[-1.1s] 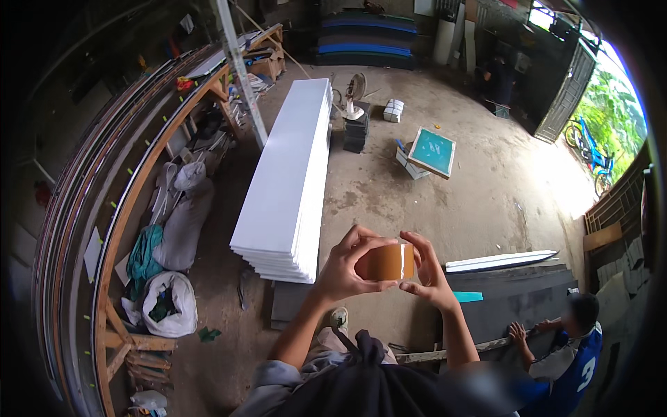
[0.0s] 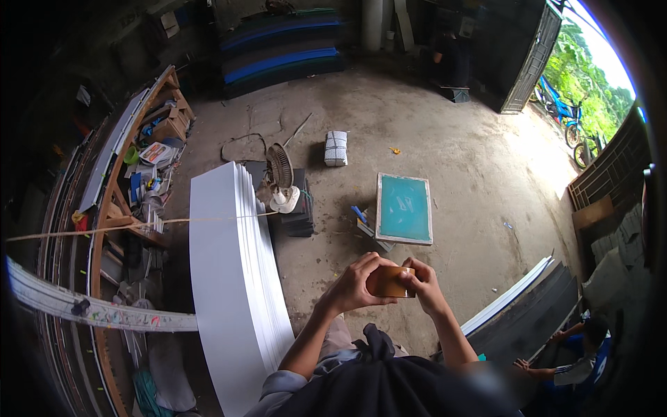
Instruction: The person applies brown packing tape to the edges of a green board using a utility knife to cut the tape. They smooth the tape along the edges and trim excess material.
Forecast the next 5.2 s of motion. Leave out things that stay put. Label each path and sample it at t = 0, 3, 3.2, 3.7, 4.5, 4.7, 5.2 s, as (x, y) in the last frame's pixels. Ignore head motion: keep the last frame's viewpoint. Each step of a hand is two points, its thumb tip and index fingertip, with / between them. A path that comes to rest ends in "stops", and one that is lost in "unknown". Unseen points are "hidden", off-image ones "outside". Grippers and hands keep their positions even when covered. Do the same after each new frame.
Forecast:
brown packing tape roll: (391, 281) (454, 45) (438, 40) (398, 37) (362, 55) (368, 59) (378, 92)
left hand: (398, 302)/(396, 262) (460, 51)/(454, 37) (444, 47)/(438, 34) (405, 40)/(391, 31) (374, 55)/(369, 56) (379, 59)/(378, 59) (385, 92)/(394, 92)
right hand: (402, 273)/(403, 277) (460, 46)/(453, 42) (444, 42)/(437, 37) (401, 37)/(391, 34) (365, 54)/(353, 58) (368, 57)/(358, 62) (371, 84)/(373, 95)

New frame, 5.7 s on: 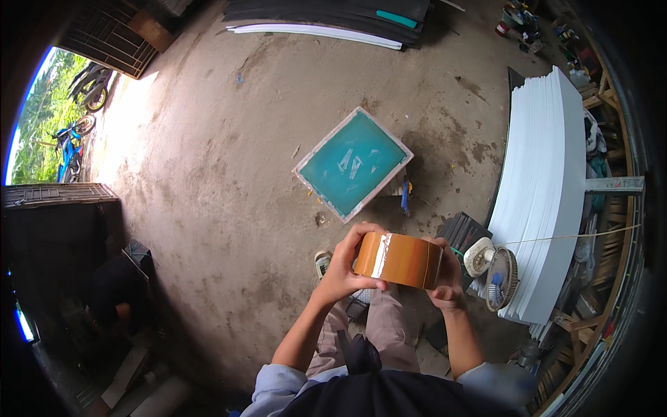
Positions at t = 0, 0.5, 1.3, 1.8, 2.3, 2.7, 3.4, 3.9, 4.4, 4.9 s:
brown packing tape roll: (397, 260) (335, 252) (345, 229) (342, 239) (339, 244) (333, 239) (335, 238) (335, 238) (326, 227) (325, 227)
left hand: (391, 290)/(381, 230) (347, 273)/(325, 240) (348, 239)/(343, 220) (346, 247)/(340, 229) (342, 252)/(336, 235) (338, 249)/(331, 230) (339, 247)/(333, 230) (337, 249)/(331, 230) (334, 236)/(317, 221) (335, 231)/(318, 221)
right hand: (434, 296)/(426, 243) (345, 267)/(340, 231) (356, 236)/(350, 223) (351, 248)/(348, 233) (352, 251)/(344, 236) (346, 248)/(338, 231) (344, 245)/(340, 232) (349, 241)/(340, 230) (340, 237)/(343, 228) (341, 231)/(343, 227)

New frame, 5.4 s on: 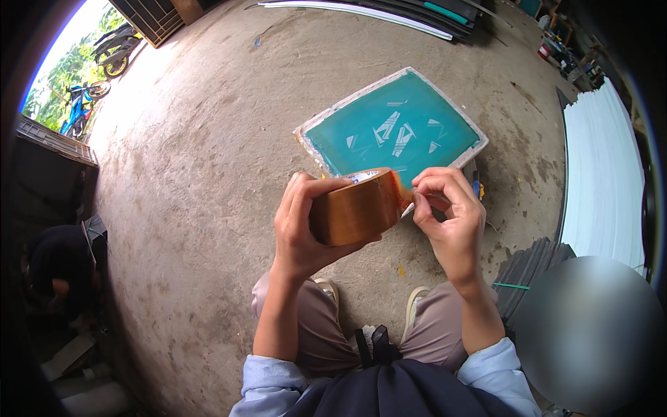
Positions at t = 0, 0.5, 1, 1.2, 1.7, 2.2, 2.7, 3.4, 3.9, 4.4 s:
brown packing tape roll: (354, 207) (352, 201) (331, 269) (358, 272) (396, 227) (447, 221) (446, 223) (354, 223) (353, 242) (349, 245)
left hand: (371, 229)/(339, 183) (362, 229)/(331, 177) (310, 242)/(334, 212) (306, 204)/(366, 211) (418, 258)/(394, 222) (449, 242)/(443, 223) (452, 233)/(441, 229) (365, 228)/(352, 221) (360, 241)/(346, 245) (370, 222)/(354, 233)
right hand: (414, 199)/(417, 192) (417, 205)/(415, 186) (381, 268)/(389, 257) (375, 243)/(385, 234) (423, 186)/(432, 175) (455, 199)/(455, 186) (453, 203)/(456, 203) (385, 193)/(387, 191) (377, 223)/(382, 221) (376, 221)/(382, 220)

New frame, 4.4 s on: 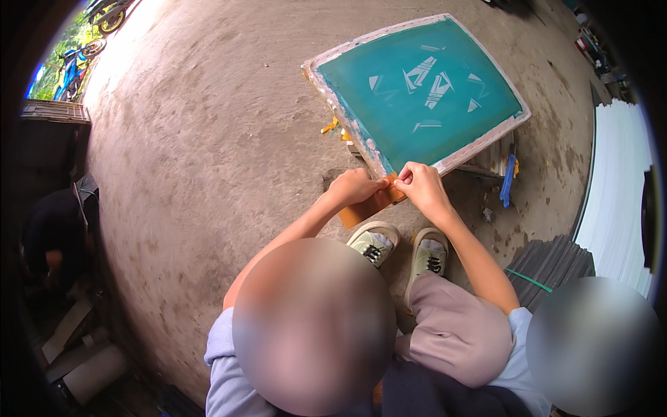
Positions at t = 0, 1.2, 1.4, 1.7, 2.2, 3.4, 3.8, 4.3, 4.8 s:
blue utility knife: (508, 179) (508, 179) (508, 179) (511, 164) (441, 171) (396, 198) (398, 202) (411, 218) (410, 171)
left hand: (388, 181)/(366, 191) (388, 179)/(363, 184) (377, 173)/(360, 182) (379, 176)/(361, 176) (377, 172)/(357, 180) (376, 172)/(367, 182) (377, 171)/(368, 181) (380, 168)/(365, 182) (384, 182)/(370, 189)
right hand: (397, 182)/(404, 181) (409, 197)/(400, 187) (438, 179)/(439, 166) (504, 179)/(513, 167) (437, 179)/(441, 174) (398, 209)/(405, 202) (402, 215)/(408, 208) (414, 232)/(422, 228) (392, 180)/(407, 168)

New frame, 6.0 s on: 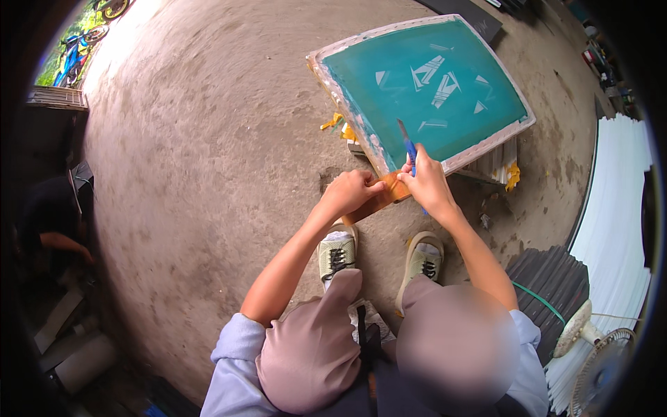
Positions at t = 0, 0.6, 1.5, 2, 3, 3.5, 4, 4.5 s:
brown packing tape roll: (366, 203) (366, 200) (367, 199) (367, 198) (366, 198) (365, 198) (362, 204) (355, 217)
blue utility knife: (413, 161) (409, 154) (400, 199) (397, 196) (401, 203) (411, 218) (415, 177) (462, 188)
right hand: (399, 174)/(410, 162) (402, 166)/(409, 154) (398, 207)/(407, 201) (396, 206)/(406, 201) (403, 216)/(410, 210) (412, 229)/(420, 226) (393, 185)/(409, 175) (416, 201)/(440, 176)

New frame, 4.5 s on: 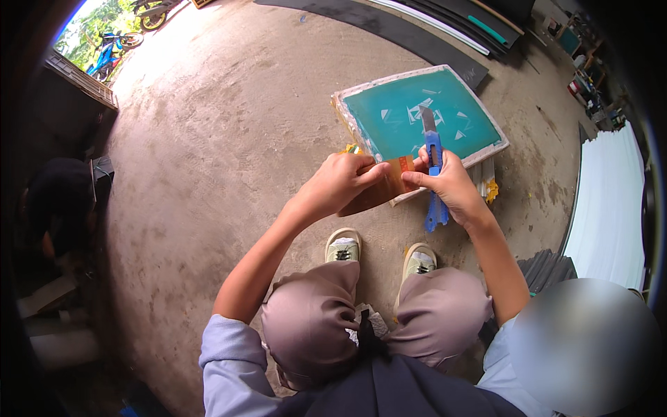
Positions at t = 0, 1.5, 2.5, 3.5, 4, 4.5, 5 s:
brown packing tape roll: (365, 190) (444, 228) (429, 225) (413, 211) (297, 184) (275, 207) (331, 177)
blue utility knife: (434, 167) (497, 204) (490, 231) (507, 200) (383, 125) (322, 196) hidden
small piece of brown tape: (402, 173) (485, 203) hidden hidden hidden hidden hidden
left hand: (387, 171)/(372, 173) (455, 211)/(448, 207) (438, 210)/(433, 206) (421, 191)/(414, 186) (311, 159)/(307, 154) (273, 192)/(270, 190) (322, 161)/(329, 155)
right hand: (405, 175)/(419, 162) (483, 204)/(494, 201) (479, 225)/(480, 223) (503, 181)/(507, 181) (365, 122)/(374, 104) (316, 197)/(324, 185) (411, 141)/(408, 141)

